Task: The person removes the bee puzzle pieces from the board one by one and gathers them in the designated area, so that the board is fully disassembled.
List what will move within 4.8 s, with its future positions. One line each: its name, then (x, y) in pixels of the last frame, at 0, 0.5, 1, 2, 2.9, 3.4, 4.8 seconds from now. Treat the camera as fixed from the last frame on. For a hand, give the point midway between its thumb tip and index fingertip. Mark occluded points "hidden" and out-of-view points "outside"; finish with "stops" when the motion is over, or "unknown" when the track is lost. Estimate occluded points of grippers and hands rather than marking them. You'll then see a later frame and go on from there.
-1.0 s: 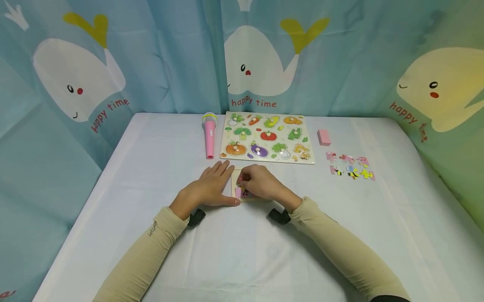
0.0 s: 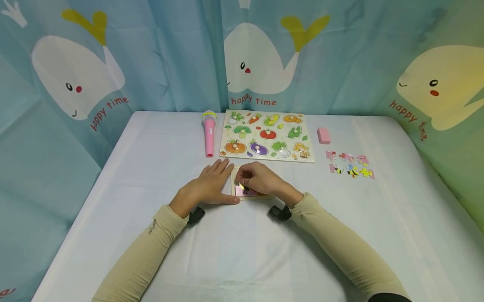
pink corner puzzle piece: (240, 190) (240, 189) (242, 187) (249, 184) (288, 178) (308, 171) (339, 181)
right hand: (248, 183) (250, 182) (249, 182) (259, 177) (297, 171) (319, 164) (347, 175)

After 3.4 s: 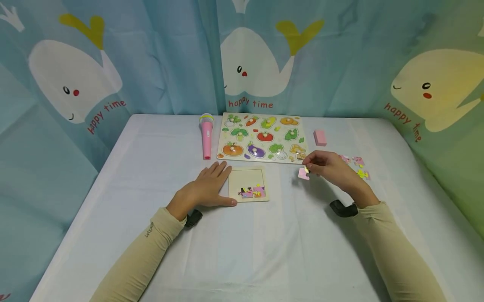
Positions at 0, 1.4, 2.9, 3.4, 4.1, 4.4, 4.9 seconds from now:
pink corner puzzle piece: (304, 173) (335, 182) hidden (336, 183) stops
right hand: (315, 165) (343, 176) (293, 171) (268, 181) (258, 193) (259, 189) (259, 187)

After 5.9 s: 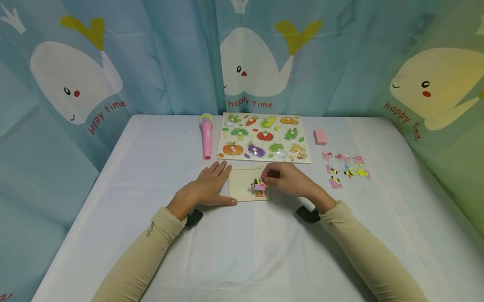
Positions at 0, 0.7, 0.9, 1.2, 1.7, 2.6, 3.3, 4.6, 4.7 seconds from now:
pink puzzle piece with black bee stripes: (259, 185) (278, 182) (282, 182) (292, 182) (305, 182) (339, 179) (355, 184) hidden hidden
right hand: (273, 181) (291, 178) (296, 179) (306, 180) (319, 179) (355, 175) (368, 179) (333, 171) (327, 171)

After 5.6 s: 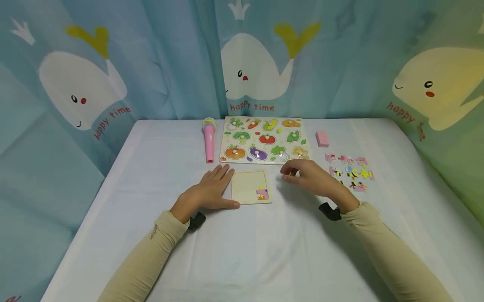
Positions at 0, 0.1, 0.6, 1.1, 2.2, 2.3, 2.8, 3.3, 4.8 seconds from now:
pink puzzle piece with orange patch: (262, 194) (262, 194) (262, 194) (261, 194) (262, 193) (264, 192) (275, 190) (289, 187) (364, 183)
right hand: (292, 177) (288, 179) (276, 189) (272, 194) (273, 187) (275, 186) (287, 184) (301, 181) (376, 176)

